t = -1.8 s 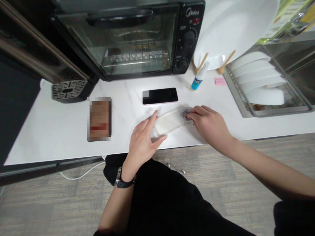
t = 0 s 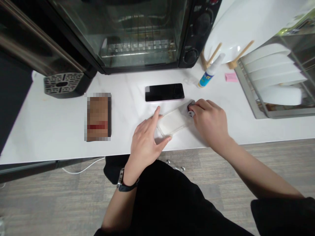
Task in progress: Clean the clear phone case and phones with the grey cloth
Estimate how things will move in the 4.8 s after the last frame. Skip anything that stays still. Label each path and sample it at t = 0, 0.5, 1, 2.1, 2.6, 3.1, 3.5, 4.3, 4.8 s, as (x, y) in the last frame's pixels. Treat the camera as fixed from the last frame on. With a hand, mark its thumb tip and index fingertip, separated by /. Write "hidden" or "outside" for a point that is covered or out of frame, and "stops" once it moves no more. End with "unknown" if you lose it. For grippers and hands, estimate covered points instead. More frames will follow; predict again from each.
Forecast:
clear phone case: (174, 120) (176, 115) (177, 117) (177, 117) (168, 115) (181, 120) (180, 124) (178, 119) (178, 117)
grey cloth: (191, 109) (161, 126) (167, 126) (161, 126) (219, 117) (215, 110) (199, 113) (195, 112) (169, 140)
left hand: (168, 136)/(160, 104) (166, 135)/(159, 106) (166, 136)/(159, 107) (167, 135)/(159, 108) (157, 132)/(154, 109) (167, 129)/(170, 125) (166, 132)/(175, 129) (162, 131)/(172, 124) (163, 134)/(165, 144)
right hand: (196, 110)/(188, 112) (166, 123)/(162, 127) (175, 131)/(175, 135) (168, 123)/(166, 127) (221, 115)/(218, 116) (221, 106)/(214, 105) (198, 112)/(190, 110) (198, 108)/(190, 105) (172, 138)/(158, 137)

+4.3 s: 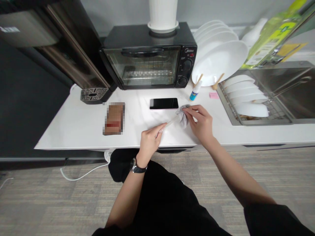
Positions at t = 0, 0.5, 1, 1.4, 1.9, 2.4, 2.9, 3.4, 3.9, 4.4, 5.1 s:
grey cloth: (184, 115) (164, 133) (184, 114) (170, 127) (175, 122) (174, 122) (170, 127) (180, 115) (165, 132) (182, 113) (170, 125)
left hand: (160, 129)/(168, 125) (161, 131)/(162, 139) (159, 130)/(167, 125) (159, 129)/(166, 128) (160, 129)/(167, 126) (160, 129)/(166, 126) (161, 129)/(165, 130) (159, 129)/(167, 124) (158, 131)/(159, 139) (159, 130)/(166, 125) (159, 129)/(166, 126)
right hand: (185, 113)/(180, 111) (166, 132)/(157, 131) (186, 111)/(180, 109) (172, 123)/(166, 121) (178, 119)/(172, 117) (176, 119)/(170, 117) (174, 123)/(167, 121) (182, 112)/(177, 109) (167, 130)/(159, 128) (185, 109)/(179, 107) (171, 127)/(164, 124)

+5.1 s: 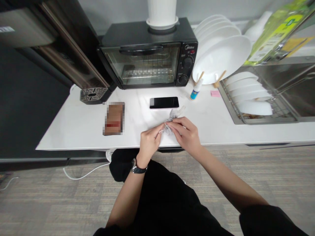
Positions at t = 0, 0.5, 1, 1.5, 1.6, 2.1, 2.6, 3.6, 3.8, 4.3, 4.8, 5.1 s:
clear phone case: (172, 118) (171, 120) (173, 117) (172, 121) (172, 119) (173, 118) (172, 119) (170, 122) (172, 120) (173, 118) (173, 120) (160, 112)
grey cloth: (170, 125) (181, 112) (166, 129) (183, 114) (183, 112) (167, 130) (184, 112) (176, 119) (184, 112) (164, 135) (184, 112) (190, 111)
left hand: (160, 129)/(166, 125) (159, 130)/(167, 125) (158, 130)/(166, 128) (160, 130)/(168, 125) (160, 130)/(167, 125) (159, 130)/(167, 127) (159, 131)/(170, 124) (160, 130)/(169, 124) (159, 131)/(168, 125) (158, 131)/(168, 129) (161, 130)/(170, 127) (151, 118)/(152, 116)
right hand: (171, 127)/(164, 124) (182, 112)/(176, 109) (165, 133)/(157, 131) (184, 111)/(178, 109) (185, 109)/(180, 106) (164, 134)/(155, 134) (184, 111)/(179, 109) (178, 118)/(172, 116) (185, 108)/(180, 106) (164, 133)/(155, 130) (187, 109)/(181, 108) (193, 106)/(189, 106)

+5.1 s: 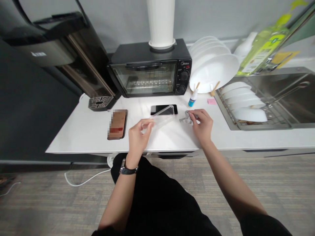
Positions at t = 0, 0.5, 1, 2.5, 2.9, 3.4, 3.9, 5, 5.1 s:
clear phone case: (160, 118) (159, 122) (168, 123) (170, 124) stops
grey cloth: (188, 117) (187, 120) (178, 124) (178, 124) (176, 125) (174, 127) (179, 122) stops
left hand: (151, 124)/(153, 122) (160, 119)/(163, 118) (169, 122)/(177, 119) (171, 121)/(179, 119) stops
right hand: (190, 113)/(186, 113) (189, 113)/(187, 114) (178, 120)/(173, 118) (182, 122)/(173, 119) (181, 123)/(173, 118) (178, 124)/(169, 120) (184, 121)/(176, 116) (186, 119)/(177, 114) (186, 119)/(177, 114)

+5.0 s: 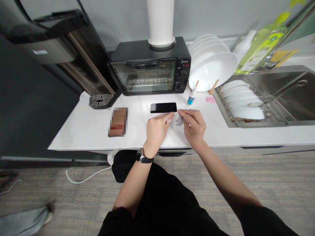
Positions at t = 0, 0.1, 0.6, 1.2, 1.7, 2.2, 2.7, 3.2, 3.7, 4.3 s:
grey cloth: (180, 120) (180, 120) (170, 128) (180, 121) (171, 129) (177, 122) (173, 124) (175, 123) (178, 120) (174, 123)
right hand: (185, 116)/(176, 111) (185, 116)/(176, 111) (172, 127)/(165, 122) (185, 118)/(176, 113) (174, 127)/(167, 122) (183, 120)/(175, 115) (176, 123)/(169, 118) (181, 120)/(172, 115) (182, 119)/(174, 113) (179, 121)/(169, 117)

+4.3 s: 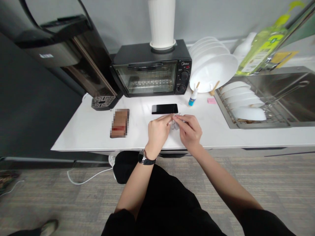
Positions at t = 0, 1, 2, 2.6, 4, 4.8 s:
grey cloth: (175, 124) (176, 124) (181, 123) (173, 134) (163, 142) (175, 131)
left hand: (170, 120)/(177, 116) (170, 120)/(177, 117) (166, 128)/(168, 126) (164, 131)/(170, 128) (161, 131)/(170, 131) (165, 130)/(170, 129)
right hand: (180, 122)/(171, 118) (181, 121)/(173, 117) (186, 119)/(185, 116) (171, 132)/(162, 128) (164, 139)/(156, 134) (175, 129)/(165, 123)

